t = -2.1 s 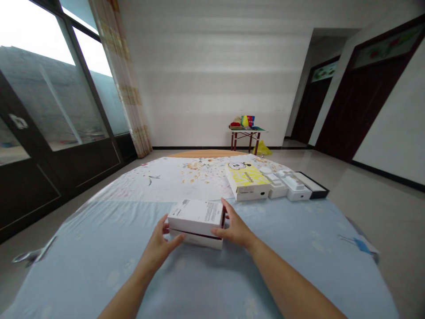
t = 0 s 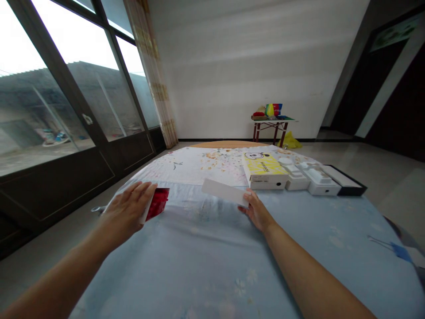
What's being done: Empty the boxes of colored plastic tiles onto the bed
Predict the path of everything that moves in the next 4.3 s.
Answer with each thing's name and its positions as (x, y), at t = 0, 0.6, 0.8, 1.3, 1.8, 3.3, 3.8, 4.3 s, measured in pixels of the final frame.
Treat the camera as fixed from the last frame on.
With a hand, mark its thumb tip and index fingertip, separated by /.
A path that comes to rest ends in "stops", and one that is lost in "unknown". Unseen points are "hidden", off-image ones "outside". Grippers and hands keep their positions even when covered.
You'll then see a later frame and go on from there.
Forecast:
white printed box lid: (226, 191) (225, 193) (225, 193) (228, 181) (221, 189) (172, 182) (137, 182) (138, 182)
white box base: (153, 204) (151, 201) (143, 193) (199, 202) (207, 208) (179, 195) (151, 190) (152, 187)
red plastic tiles: (158, 202) (176, 230) stops
left hand: (142, 210)/(156, 186) (137, 212)/(154, 188) (135, 206)/(140, 180) (187, 211)/(175, 186) (195, 217)/(184, 187) (167, 203)/(150, 186) (148, 196)/(117, 196) (153, 197)/(134, 187)
right hand: (245, 195)/(246, 187) (245, 195)/(246, 187) (245, 196)/(246, 187) (251, 190)/(252, 176) (248, 186)/(244, 182) (241, 191)/(240, 184) (245, 191)/(244, 190) (278, 177)/(286, 175)

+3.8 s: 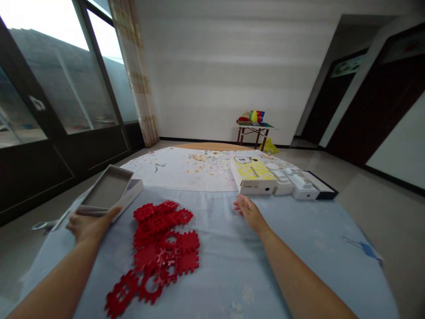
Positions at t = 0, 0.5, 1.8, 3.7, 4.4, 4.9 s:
white printed box lid: (107, 190) (108, 191) (126, 159) hidden (122, 178) (122, 178)
white box base: (126, 198) (126, 196) (141, 170) hidden (132, 189) (132, 189)
yellow cartoon shoebox lid: (253, 171) (253, 171) (250, 171) (247, 172) (231, 197) (231, 190)
cardboard shoebox base: (256, 190) (256, 190) (251, 190) (248, 193) (235, 224) (235, 227)
left hand: (122, 206)/(75, 208) (129, 209)/(102, 196) (128, 181)/(127, 179) unknown
right hand: (238, 199)/(236, 196) (268, 183)/(274, 181) (262, 180)/(268, 183) (260, 182)/(263, 184) (259, 202)/(253, 199) (252, 228)/(254, 195)

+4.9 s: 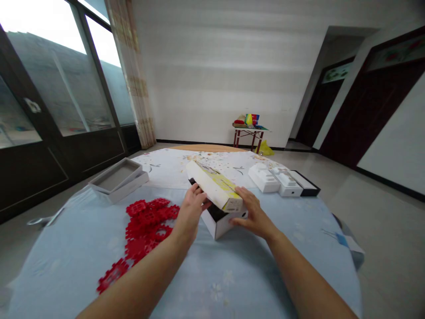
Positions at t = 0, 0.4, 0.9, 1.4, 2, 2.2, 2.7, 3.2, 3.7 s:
red plastic tiles: (146, 232) (146, 232) (146, 232) (146, 232) (146, 232) (147, 242) (158, 238) (154, 244) (151, 250)
yellow cartoon shoebox lid: (215, 185) (258, 165) (247, 184) (249, 190) (245, 187) stops
cardboard shoebox base: (218, 219) (220, 204) (218, 209) (212, 202) (215, 204) (220, 197) (223, 192) (217, 184) (177, 187)
gray plastic tiles: hidden (217, 201) (214, 204) (213, 199) (217, 205) (219, 198) (224, 193) (222, 186) (182, 199)
left hand: (206, 194)/(200, 183) (209, 201)/(199, 194) (199, 217)/(201, 210) (194, 213)/(195, 201) (189, 216)/(192, 202) (172, 221)/(175, 213) (183, 223)/(175, 209) (177, 229)/(182, 214) (132, 210)/(135, 206)
right hand: (234, 220)/(238, 190) (261, 192)/(268, 185) (257, 204)/(261, 192) (253, 196)/(254, 186) (240, 204)/(233, 199) (243, 201)/(238, 195) (246, 199)/(241, 195) (238, 193)/(239, 182) (188, 202)/(197, 176)

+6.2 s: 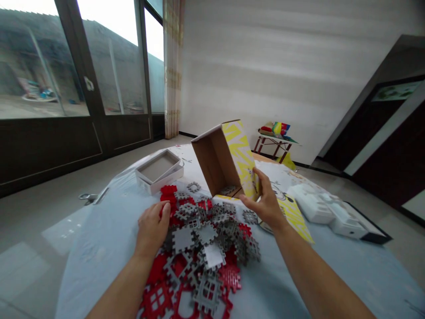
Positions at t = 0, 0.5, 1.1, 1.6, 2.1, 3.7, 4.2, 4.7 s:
yellow cartoon shoebox lid: (288, 209) (288, 209) (288, 209) (288, 209) (280, 209) (214, 153) (214, 160) (214, 160)
cardboard shoebox base: (226, 162) (228, 165) (223, 168) (217, 171) (210, 174) stops
right hand: (243, 198)/(255, 169) (247, 202)/(257, 172) (242, 166)/(236, 172) (222, 181)/(225, 175) (262, 190)/(264, 182) (225, 157)/(224, 159) (247, 171)/(249, 170) (306, 204)/(323, 202)

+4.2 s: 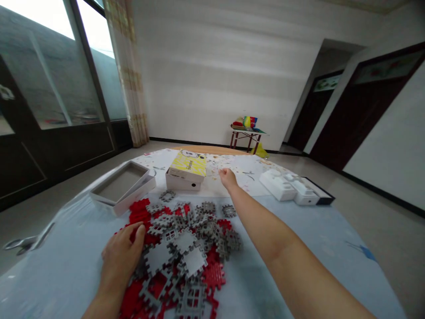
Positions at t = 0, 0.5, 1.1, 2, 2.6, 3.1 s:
white molded plastic insert: (278, 182) (279, 180) (279, 183) (258, 214) (284, 191) (285, 192)
shallow white box: (280, 193) (280, 193) (276, 192) (261, 232) (266, 228) (268, 226)
lime green plastic tiles: hidden hidden hidden (247, 224) (259, 220) (260, 218)
left hand: (143, 227)/(143, 226) (141, 227)/(140, 228) (142, 228)/(140, 227) (157, 227)/(155, 219) (241, 231)/(233, 202) (245, 234)/(235, 197)
right hand: (221, 170)/(223, 168) (276, 189)/(288, 183) (275, 195)/(286, 189) (278, 238)/(267, 209) (288, 199)/(277, 200) (286, 200)/(281, 204)

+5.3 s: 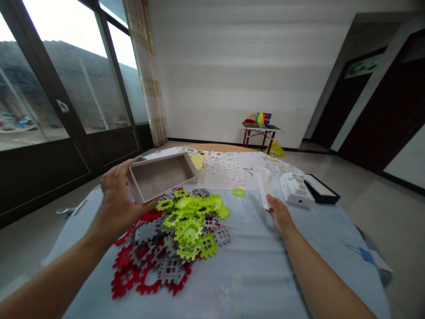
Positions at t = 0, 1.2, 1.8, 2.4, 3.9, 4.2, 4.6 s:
white molded plastic insert: (264, 187) (228, 210) (224, 212) (222, 210) hidden (110, 184) (117, 179)
shallow white box: (163, 176) (230, 223) (225, 221) (226, 221) hidden (110, 193) (117, 188)
left hand: (158, 193)/(134, 161) (215, 230)/(204, 193) (210, 233)/(200, 194) (208, 231)/(196, 194) unknown
right hand: (268, 196)/(267, 203) (251, 216)/(244, 190) (248, 208)/(243, 194) (256, 229)/(247, 188) (245, 206)/(244, 204) (245, 206)/(244, 204) (267, 195)/(270, 191)

